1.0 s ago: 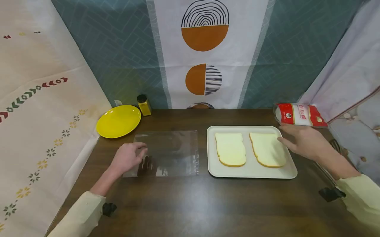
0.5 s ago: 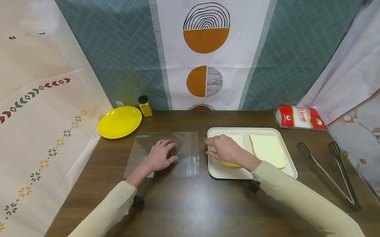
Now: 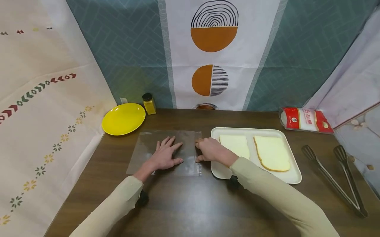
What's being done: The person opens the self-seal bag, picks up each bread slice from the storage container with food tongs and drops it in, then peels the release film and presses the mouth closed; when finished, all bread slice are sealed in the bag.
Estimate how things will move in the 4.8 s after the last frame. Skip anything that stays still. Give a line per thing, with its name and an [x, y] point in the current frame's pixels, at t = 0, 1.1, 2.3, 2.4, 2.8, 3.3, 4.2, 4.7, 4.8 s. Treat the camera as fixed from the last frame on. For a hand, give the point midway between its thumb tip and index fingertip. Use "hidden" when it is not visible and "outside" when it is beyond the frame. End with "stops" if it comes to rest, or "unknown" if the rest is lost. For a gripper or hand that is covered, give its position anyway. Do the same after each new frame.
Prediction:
left hand: [181, 152] [178, 149] [171, 142] [170, 140] [170, 141] [172, 145] [173, 148] stops

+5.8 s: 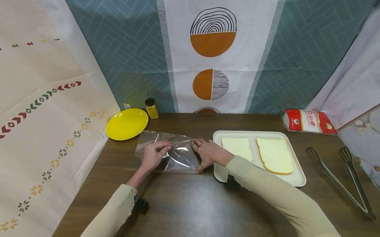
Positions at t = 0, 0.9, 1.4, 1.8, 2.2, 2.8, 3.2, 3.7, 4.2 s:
metal food tongs: [346, 180] [346, 180] [346, 180] [346, 180] [345, 181] [345, 180] [338, 180] [312, 188] [297, 189]
right hand: [191, 158] [219, 146] [327, 157] [345, 179] [345, 182] [345, 180] [338, 178] [314, 187] [298, 189]

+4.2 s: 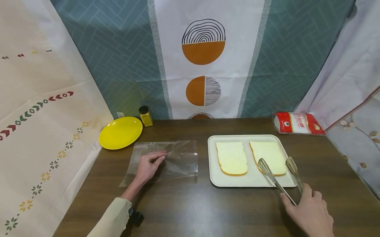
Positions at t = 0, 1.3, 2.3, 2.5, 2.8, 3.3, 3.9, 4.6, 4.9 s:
metal food tongs: [290, 188] [282, 183] [285, 181] [284, 179] [278, 175] [266, 170] [240, 172] [217, 167] [210, 165]
white bread slice: [268, 158] [268, 157] [267, 149] [263, 146] [254, 144] [237, 142] [209, 156] [189, 161] [182, 162]
right hand: [292, 189] [284, 191] [287, 188] [286, 185] [280, 182] [268, 176] [246, 176] [225, 170] [217, 168]

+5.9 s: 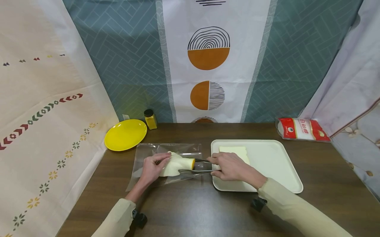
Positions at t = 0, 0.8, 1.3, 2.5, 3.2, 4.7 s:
clear self-seal plastic bag: [166, 164] [168, 164] [169, 165] [172, 165] [173, 164] [175, 163]
metal food tongs: [202, 166] [201, 167] [198, 166] [196, 164] [194, 163] [207, 160]
right hand: [208, 167] [207, 168] [204, 166] [202, 164] [199, 162] [213, 161]

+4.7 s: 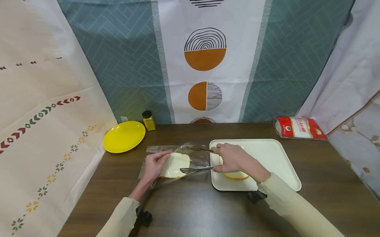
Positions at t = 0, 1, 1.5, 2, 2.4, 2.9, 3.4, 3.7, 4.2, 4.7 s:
metal food tongs: [205, 160] [252, 170] [256, 183] [250, 186] [247, 187] [243, 185] [242, 185] [243, 185] [244, 185] [248, 183]
white bread slice: [234, 163] [234, 163] [234, 163] [234, 163] [234, 163] [234, 163] [234, 162] [234, 162] [233, 157] [231, 155]
right hand: [212, 161] [255, 177] [258, 192] [253, 196] [250, 196] [245, 198] [243, 200] [243, 200] [245, 198] [251, 191]

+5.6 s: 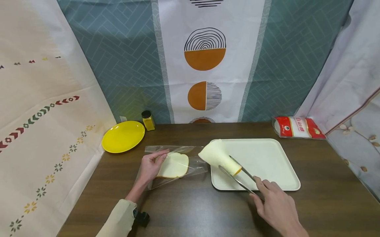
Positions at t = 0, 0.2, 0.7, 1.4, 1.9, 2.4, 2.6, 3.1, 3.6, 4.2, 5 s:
metal food tongs: [244, 179] [241, 179] [233, 177] [222, 167] [213, 164] [204, 163] [201, 164] [197, 163] [196, 163] [194, 163] [193, 162]
white bread slice: [219, 157] [215, 159] [207, 164] [195, 163] [186, 162] [179, 163] stops
right hand: [251, 187] [248, 186] [242, 184] [229, 170] [221, 165] [211, 165] [208, 164] [204, 164] [204, 165] [200, 164] [200, 162]

